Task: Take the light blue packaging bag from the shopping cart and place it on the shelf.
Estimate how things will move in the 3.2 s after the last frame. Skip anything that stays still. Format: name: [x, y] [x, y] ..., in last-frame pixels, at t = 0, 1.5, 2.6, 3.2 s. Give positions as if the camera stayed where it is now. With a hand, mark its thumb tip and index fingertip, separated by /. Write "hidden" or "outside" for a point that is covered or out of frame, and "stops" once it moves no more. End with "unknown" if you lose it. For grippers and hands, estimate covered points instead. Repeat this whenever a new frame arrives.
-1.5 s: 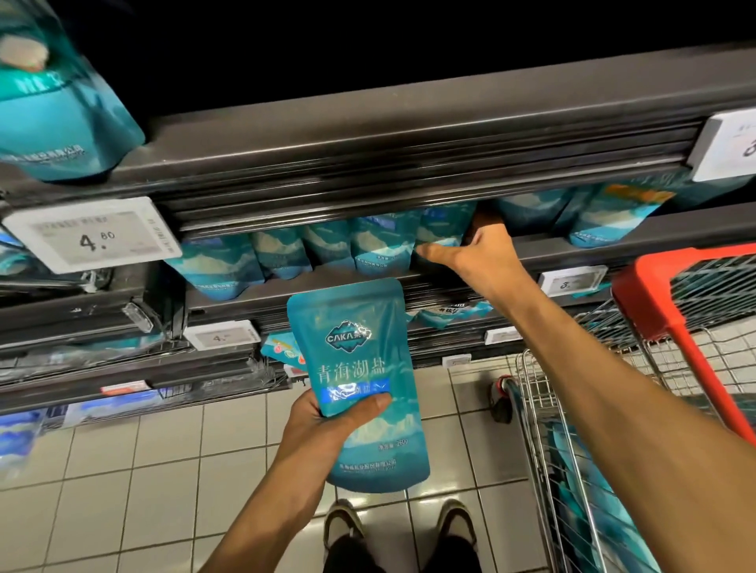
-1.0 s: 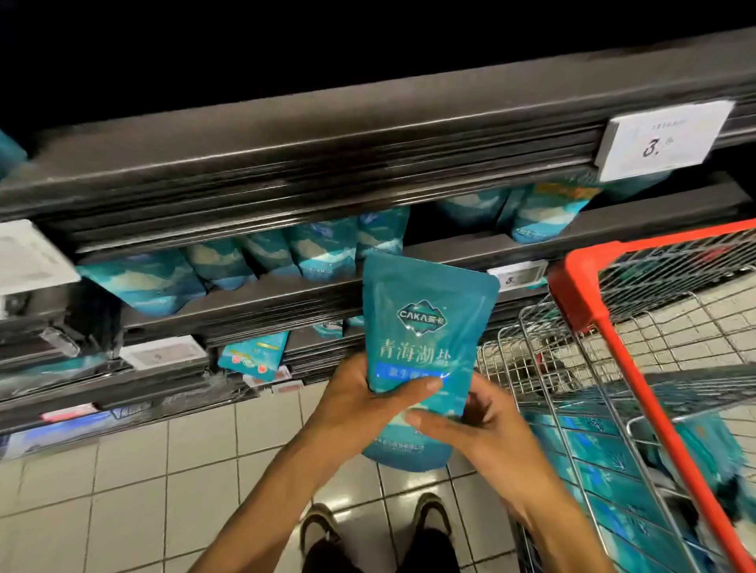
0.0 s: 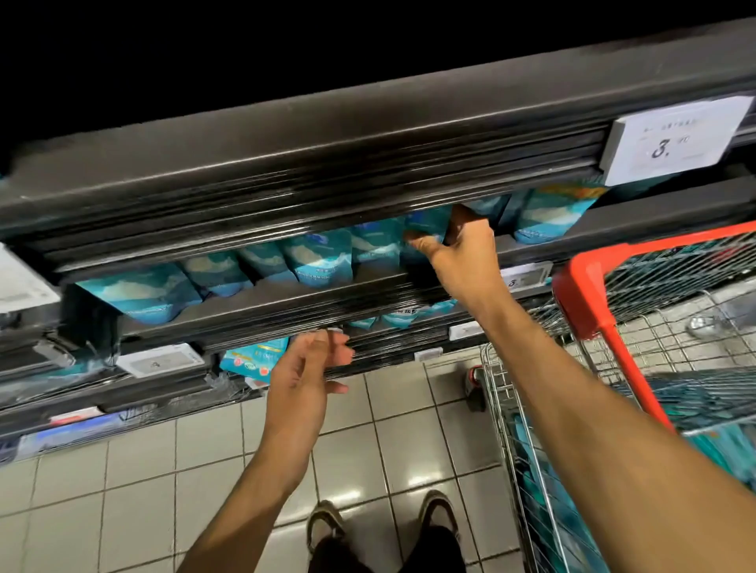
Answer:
light blue salt bag with blue stripe: hidden hidden [590, 451] [613, 489]
light blue salt bag with blue stripe: hidden hidden [619, 543] outside
left hand: [317, 336]/[342, 334] outside [595, 482]/[554, 436] [616, 524]/[601, 490]
right hand: [410, 239]/[418, 241] outside [606, 534]/[604, 564] outside

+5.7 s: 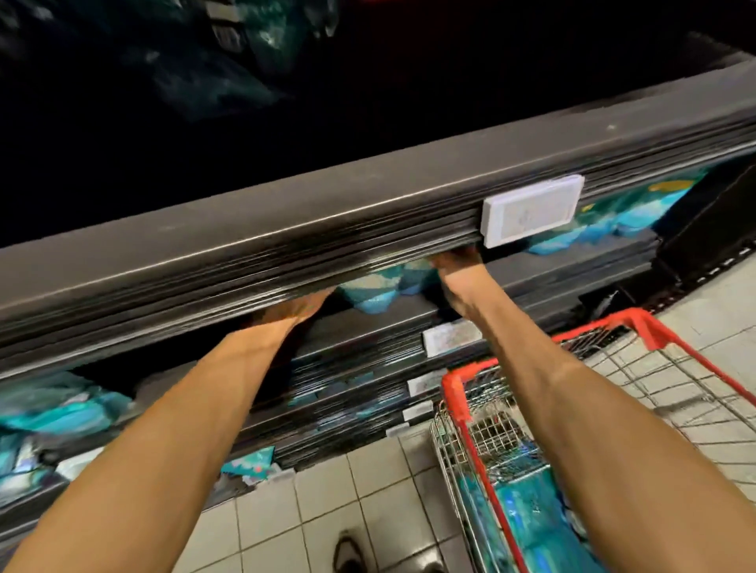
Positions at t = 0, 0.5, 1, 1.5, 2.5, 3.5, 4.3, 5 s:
light blue salt bag with blue stripe: hidden [532, 516] [532, 516] [532, 516] [520, 512] [530, 529] [490, 413] [301, 329]
light blue salt bag with blue stripe: hidden outside outside outside outside outside [699, 433] [477, 274]

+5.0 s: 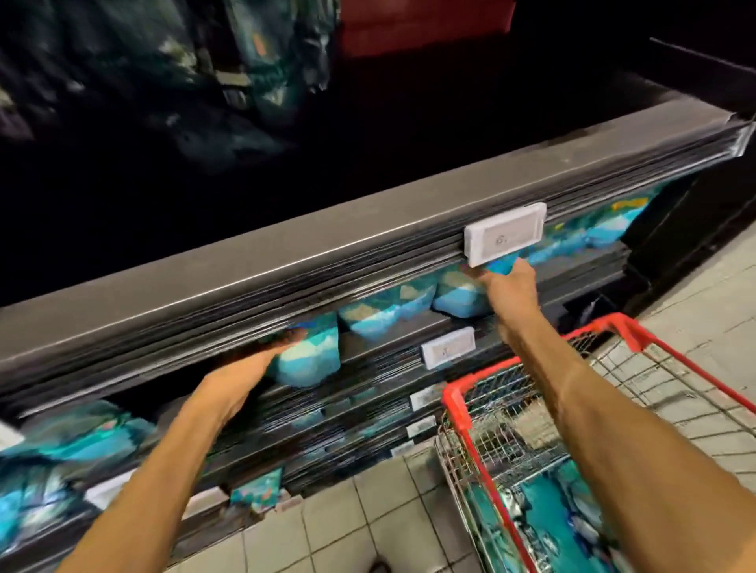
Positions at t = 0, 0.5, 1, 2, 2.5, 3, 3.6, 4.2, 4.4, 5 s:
light blue salt bag with blue stripe: [307, 350] [318, 340] [330, 329] hidden hidden hidden hidden [325, 325] stops
light blue salt bag with blue stripe: [465, 289] [458, 287] [450, 285] hidden hidden hidden hidden [448, 282] stops
light blue salt bag with blue stripe: outside outside outside outside outside outside outside outside [694, 512] [557, 276]
light blue salt bag with black band: hidden hidden hidden outside outside [549, 554] outside outside [599, 520] [379, 477]

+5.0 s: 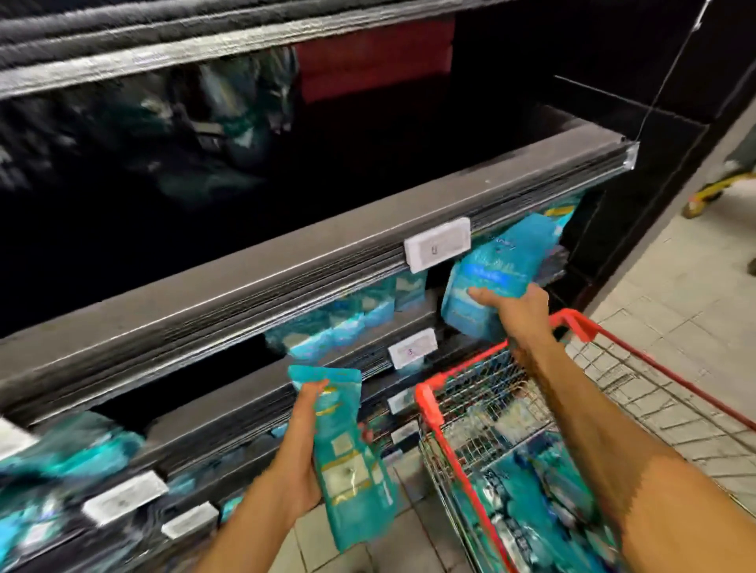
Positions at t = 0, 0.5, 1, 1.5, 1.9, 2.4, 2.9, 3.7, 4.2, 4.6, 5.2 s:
light blue salt bag with blue stripe: [496, 276] [443, 279] [441, 281] [452, 282] hidden hidden hidden hidden hidden hidden hidden
light blue salt bag with black band: [346, 456] [350, 443] [368, 410] [429, 387] [557, 212] [569, 114] [595, 76] [608, 80] stops
left hand: [334, 383]/[361, 404] [341, 376]/[363, 401] [362, 360]/[381, 366] [426, 354]/[450, 353] [679, 215]/[537, 177] [581, 124]/[560, 122] [612, 89]/[565, 63] [638, 134]/[605, 116] [627, 495]/[627, 494] unknown
right hand: [470, 296]/[481, 280] [428, 274]/[434, 261] [436, 275]/[446, 274] [500, 332]/[478, 314] [507, 317]/[521, 269] [569, 143]/[571, 125] [622, 195]/[631, 182] [655, 262]/[655, 239] outside outside outside

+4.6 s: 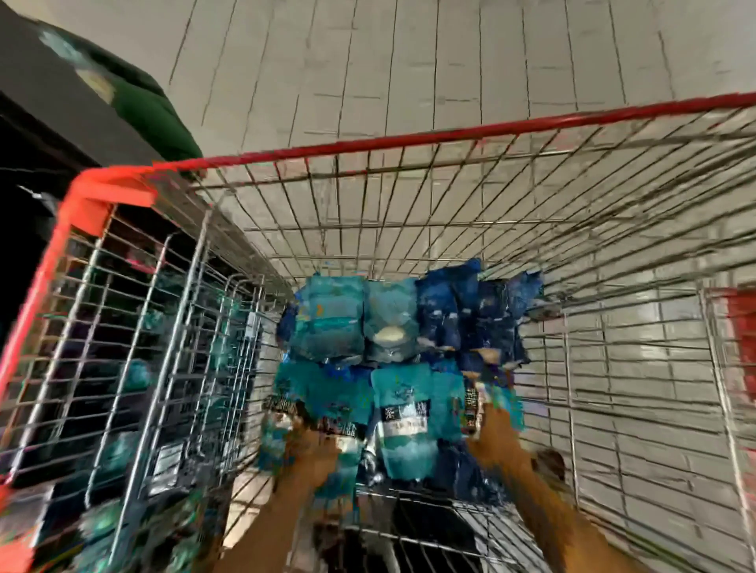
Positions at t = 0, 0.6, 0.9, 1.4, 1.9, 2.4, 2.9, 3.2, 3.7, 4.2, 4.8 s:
light blue salt bag with black band: [337, 435] [347, 438] [355, 444] [358, 458] [247, 456] hidden hidden hidden hidden hidden hidden
light blue salt bag with black band: [472, 408] [471, 416] [477, 424] [484, 451] [429, 439] hidden hidden hidden hidden hidden hidden
right hand: [463, 431]/[478, 410] [470, 443]/[488, 391] [475, 438]/[484, 401] [475, 466]/[482, 448] [400, 476]/[447, 385] unknown

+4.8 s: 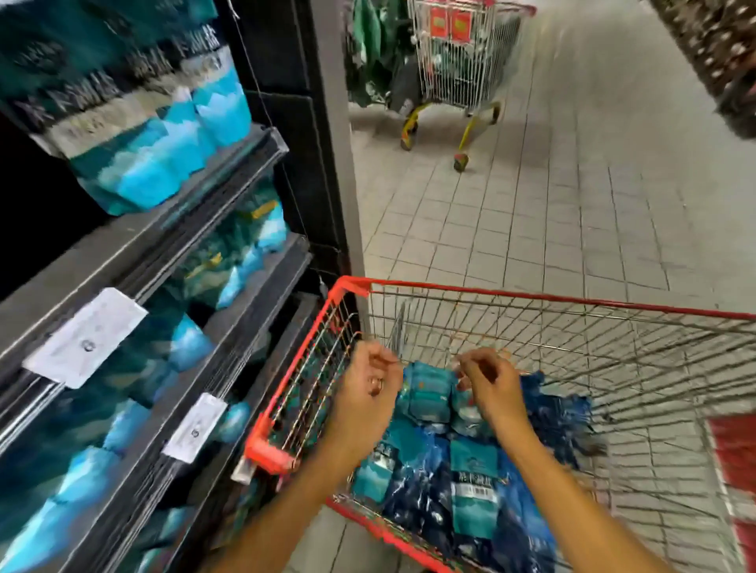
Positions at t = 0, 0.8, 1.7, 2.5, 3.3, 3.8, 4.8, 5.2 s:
light blue salt bag with black band: [380, 461] [387, 450] [405, 465] [399, 343] outside outside outside outside
light blue salt bag with black band: [475, 487] [476, 483] [476, 494] [507, 361] [152, 229] [30, 178] [27, 151] [27, 151]
left hand: [396, 365]/[394, 362] [394, 472]/[385, 469] [422, 466]/[393, 463] [419, 337]/[383, 335] outside outside outside [263, 342]/[260, 341]
right hand: [462, 358]/[458, 365] [462, 490]/[487, 498] [472, 511]/[477, 501] [499, 367]/[506, 350] [168, 247]/[173, 221] [25, 203]/[80, 165] [126, 188]/[145, 185] [368, 269]/[364, 269]

